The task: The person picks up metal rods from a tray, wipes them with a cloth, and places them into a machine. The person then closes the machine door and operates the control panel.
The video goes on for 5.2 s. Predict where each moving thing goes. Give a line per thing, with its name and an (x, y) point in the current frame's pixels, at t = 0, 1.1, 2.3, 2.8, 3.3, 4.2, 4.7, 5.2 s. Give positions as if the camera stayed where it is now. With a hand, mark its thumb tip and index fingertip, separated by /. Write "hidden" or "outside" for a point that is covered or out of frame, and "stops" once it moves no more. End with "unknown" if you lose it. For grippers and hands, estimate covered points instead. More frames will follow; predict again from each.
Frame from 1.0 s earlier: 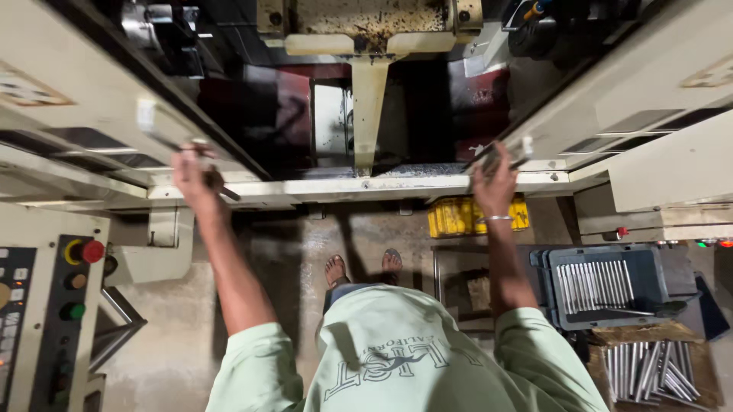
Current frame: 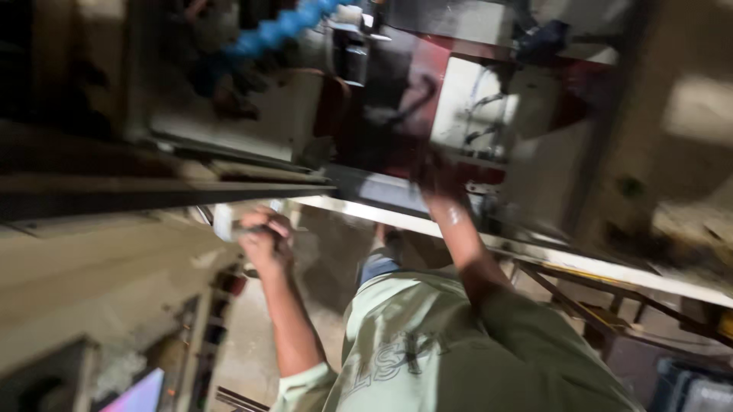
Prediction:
cream sliding machine door: (114, 257) (216, 185) stops
shiny metal rod: (259, 231) (308, 255) hidden (652, 249) (626, 244) (588, 236) hidden hidden
shiny metal rod: hidden (417, 50) hidden hidden (653, 305) outside outside outside
left hand: (257, 235)/(265, 221) (291, 280)/(306, 272) (494, 268)/(481, 247) (668, 251)/(665, 226) unknown
right hand: (419, 169)/(422, 159) (413, 50)/(444, 44) (486, 316)/(479, 294) (628, 285)/(635, 277) (632, 306)/(675, 277) (724, 97)/(707, 79) (708, 128)/(684, 107) (732, 124)/outside

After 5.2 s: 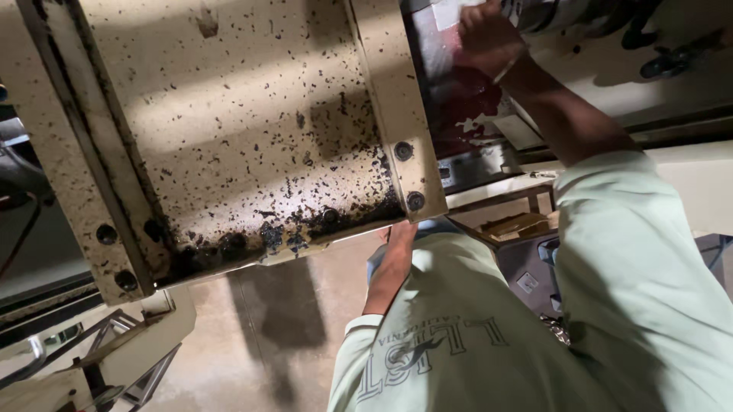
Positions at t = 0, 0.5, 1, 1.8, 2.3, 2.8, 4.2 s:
cream sliding machine door: (94, 310) (94, 310) (94, 310) (94, 310) (73, 299) (49, 285) (130, 198)
cream sliding machine door: (676, 141) (676, 141) (676, 141) (676, 141) (581, 115) (611, 131) (326, 117)
shiny metal rod: hidden hidden (416, 181) (170, 393) outside (24, 338) (360, 263)
shiny metal rod: (495, 11) (491, 5) outside hidden hidden hidden hidden
shiny metal rod: hidden hidden (428, 178) (659, 145) (653, 143) (646, 141) (414, 266)
left hand: (419, 190)/(412, 177) (417, 193)/(410, 184) (413, 179)/(411, 167) (150, 387)/(102, 404) outside outside (365, 260)/(371, 263)
right hand: (457, 37)/(463, 8) (468, 37)/outside (436, 160)/(432, 118) (628, 135)/(655, 114) (629, 95)/(625, 77) (641, 120)/(644, 101) (407, 263)/(399, 259)

